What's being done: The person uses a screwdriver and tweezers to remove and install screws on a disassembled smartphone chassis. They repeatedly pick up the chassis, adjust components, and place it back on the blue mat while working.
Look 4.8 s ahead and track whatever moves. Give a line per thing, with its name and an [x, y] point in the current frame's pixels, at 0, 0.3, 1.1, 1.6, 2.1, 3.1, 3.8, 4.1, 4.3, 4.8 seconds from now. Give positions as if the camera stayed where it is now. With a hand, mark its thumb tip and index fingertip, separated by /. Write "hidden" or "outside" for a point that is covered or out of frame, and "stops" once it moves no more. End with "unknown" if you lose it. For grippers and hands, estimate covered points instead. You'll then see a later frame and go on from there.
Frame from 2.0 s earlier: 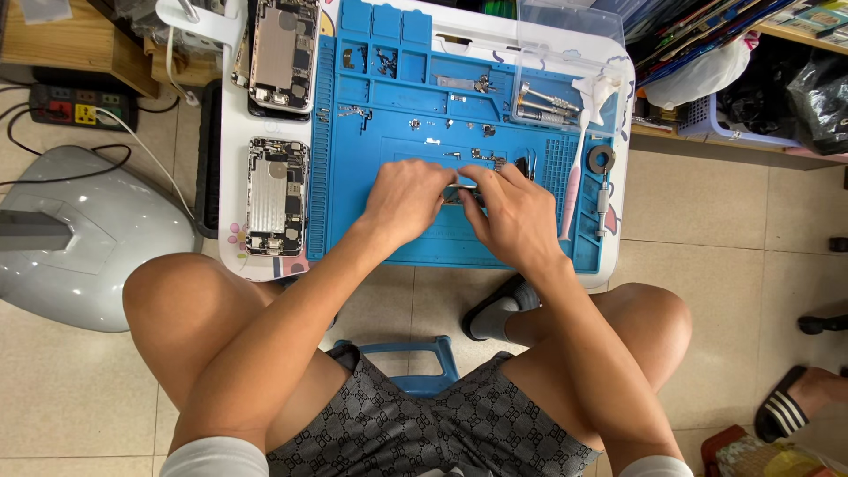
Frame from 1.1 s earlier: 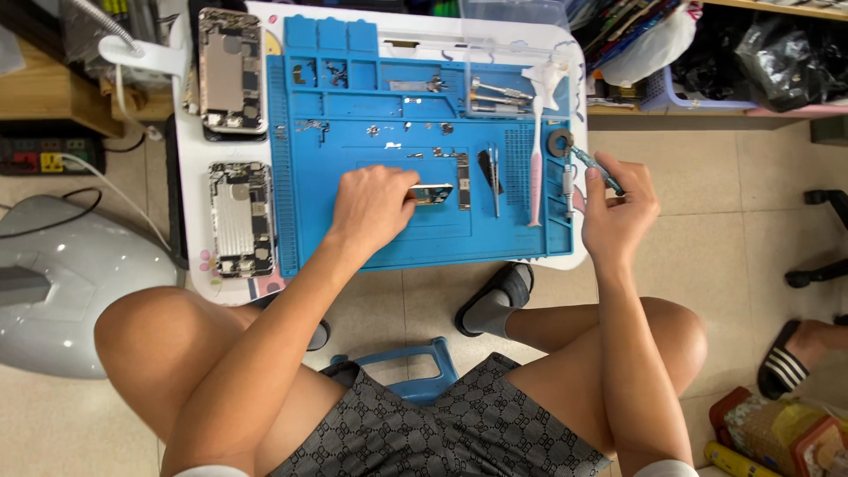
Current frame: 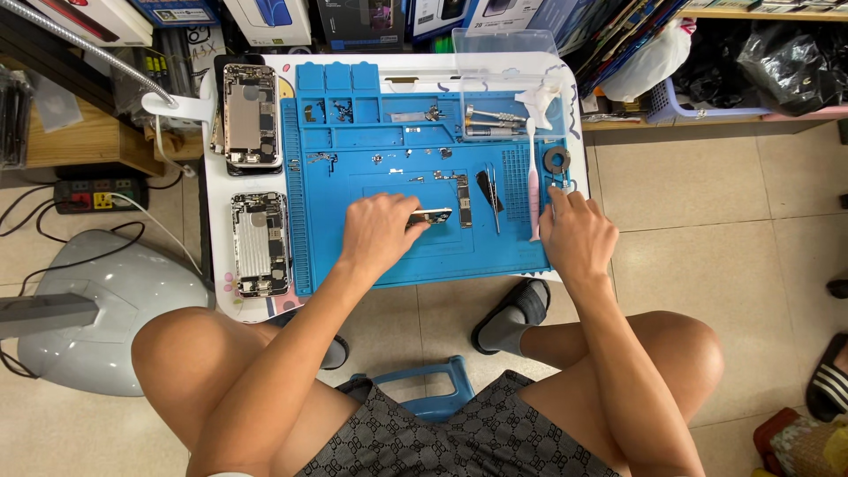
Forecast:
blue precision screwdriver: [562, 188] [555, 207] stops
curved metal tweezers: [494, 199] [494, 199] [494, 199] [494, 199] [494, 199] [494, 199] [481, 150] [443, 122] [436, 122] [416, 129]
left hand: [421, 221]/[414, 218] [419, 219]/[412, 218] [415, 226]/[419, 210] [425, 214]/[424, 206] [392, 214]/[401, 202] [395, 220]/[397, 213] stops
right hand: [550, 208]/[553, 194] [545, 195]/[548, 188] [448, 210]/[444, 205] [449, 208]/[443, 204] [459, 203]/[451, 197] [496, 187]/[505, 190] [482, 157]/[495, 157] [459, 131]/[463, 129] [446, 130]/[450, 128] [439, 139]/[440, 134]

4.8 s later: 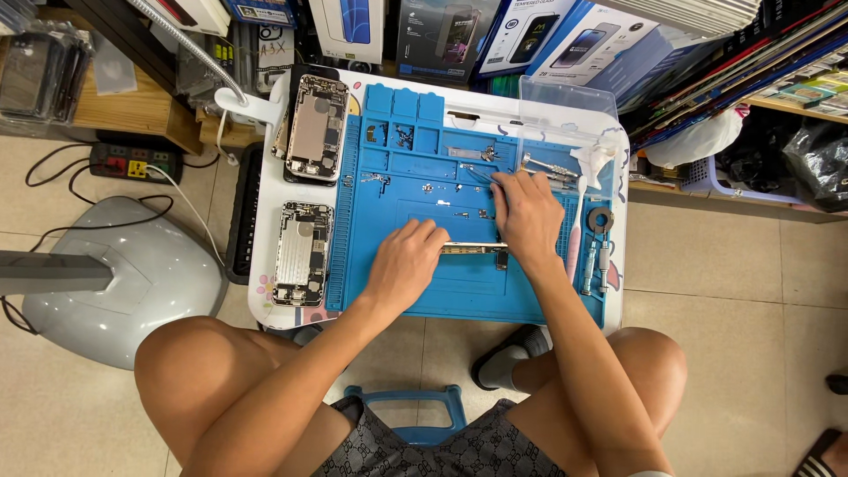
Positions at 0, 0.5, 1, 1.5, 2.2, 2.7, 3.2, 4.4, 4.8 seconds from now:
curved metal tweezers: [486, 176] [486, 176] [485, 180] [505, 198] [500, 274] [478, 272] [476, 271] [476, 268] [488, 271]
left hand: [436, 246]/[437, 247] [436, 246]/[437, 247] [438, 247]/[438, 246] [438, 248]/[441, 242] [439, 249]/[447, 235] [438, 245]/[435, 250] [439, 245]/[436, 252] [449, 252]/[446, 249] [452, 253]/[447, 250]
right hand: [496, 182]/[497, 177] [499, 182]/[497, 179] [499, 184]/[496, 181] [521, 202]/[513, 197] [509, 277]/[503, 270] [492, 279]/[489, 277] [487, 275]/[486, 275] [490, 274]/[485, 272] [500, 277]/[497, 275]

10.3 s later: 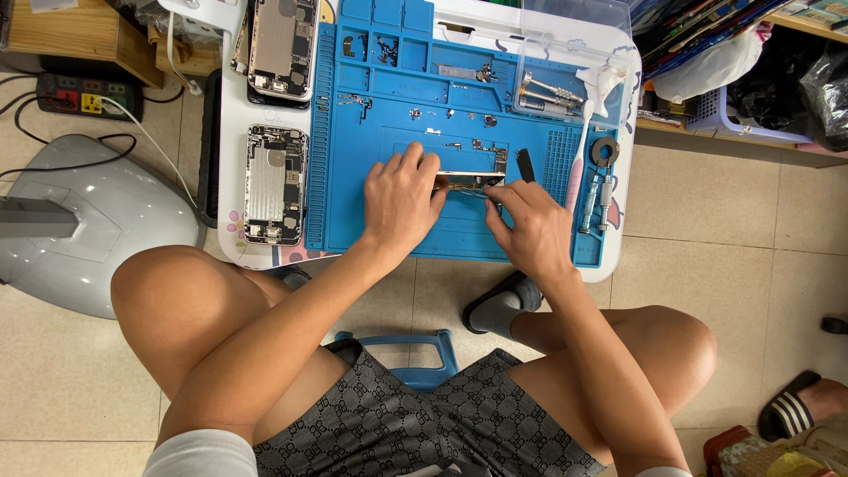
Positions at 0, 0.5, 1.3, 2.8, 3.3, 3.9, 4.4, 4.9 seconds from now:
curved metal tweezers: [477, 193] [477, 191] [511, 189] [489, 236] [518, 190] [593, 106] [537, 94] [520, 100]
left hand: [444, 189]/[429, 179] [443, 189]/[429, 179] [442, 192]/[431, 177] [462, 187]/[441, 169] [459, 168]/[436, 174] [455, 164]/[441, 165] [453, 172]/[456, 173] [451, 167]/[455, 179]
right hand: [489, 196]/[487, 195] [489, 190]/[488, 189] [525, 192]/[516, 190] [495, 244]/[501, 234] [521, 217]/[525, 190] [575, 104]/[569, 104] [526, 92]/[526, 79] [510, 93]/[509, 85]

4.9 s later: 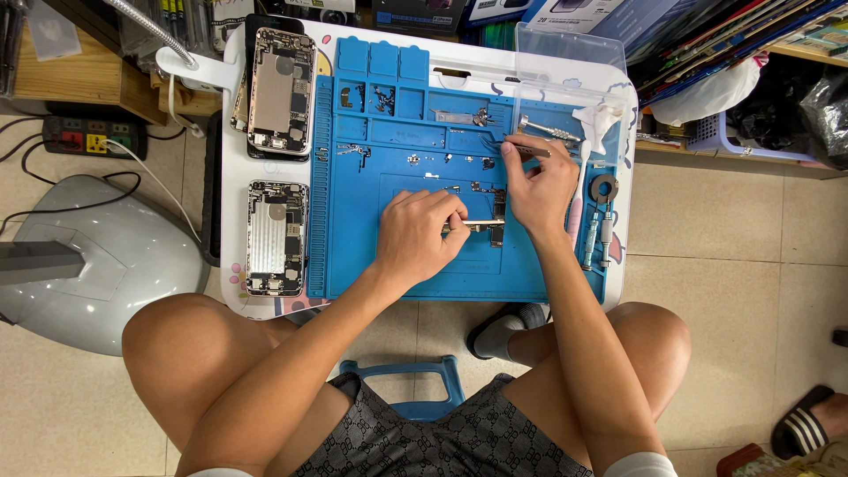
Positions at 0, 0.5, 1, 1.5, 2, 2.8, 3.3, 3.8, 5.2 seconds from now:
blue precision screwdriver: [591, 241] [591, 241] [591, 241] [591, 241] [591, 241] [591, 241] [591, 241] [591, 241] [614, 220]
curved metal tweezers: [519, 147] [519, 148] [519, 148] [535, 163] [553, 218] [576, 222] [561, 233] [542, 240] [543, 260]
left hand: [452, 217]/[457, 228] [453, 217]/[457, 228] [452, 216]/[456, 230] [466, 199]/[472, 204] [471, 217]/[483, 208] stops
right hand: [509, 141]/[508, 133] [509, 140]/[508, 133] [509, 139]/[508, 133] [522, 154]/[516, 152] [534, 206]/[523, 206] [561, 206]/[549, 203] [547, 240]/[547, 226] [515, 254]/[529, 224] [617, 217]/[610, 213]

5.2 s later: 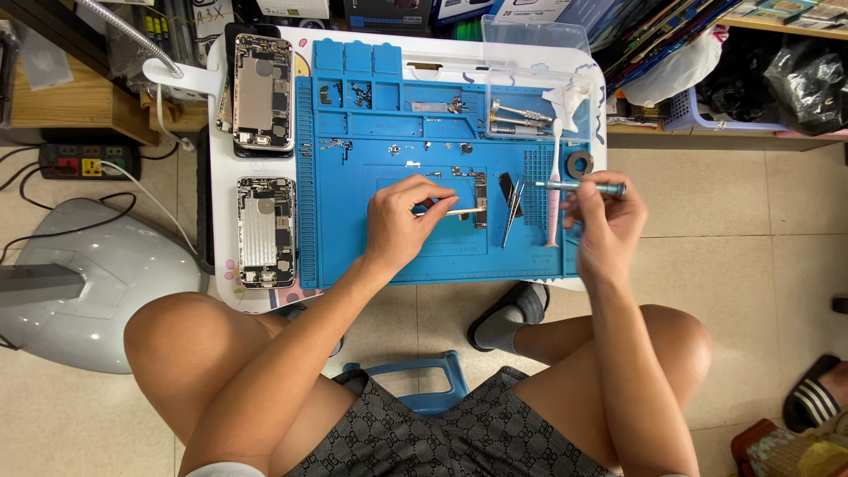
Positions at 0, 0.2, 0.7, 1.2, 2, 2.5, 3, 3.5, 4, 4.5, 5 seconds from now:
smartphone chassis: [453, 212] [452, 212] [447, 211] [449, 212] [450, 212] [442, 211] [440, 209] [442, 207] [439, 208] stops
blue precision screwdriver: [583, 187] [541, 183] [500, 185] [500, 185] [500, 184] [499, 179] [510, 169] [504, 193] [475, 199] [464, 201] [461, 201]
left hand: [449, 195]/[456, 191] [449, 194]/[456, 191] [447, 194]/[455, 191] [447, 194]/[453, 191] [452, 196]/[452, 183] [442, 187]/[443, 190] [430, 220]/[434, 203] [430, 213]/[429, 206] stops
right hand: [585, 184]/[579, 181] [567, 173]/[550, 177] [524, 171]/[515, 174] [521, 171]/[514, 174] [521, 169]/[514, 170] [524, 167]/[510, 170] [535, 159]/[518, 163] [520, 175]/[513, 181] [462, 193]/[468, 200] [449, 195]/[455, 201] [448, 195]/[454, 202]

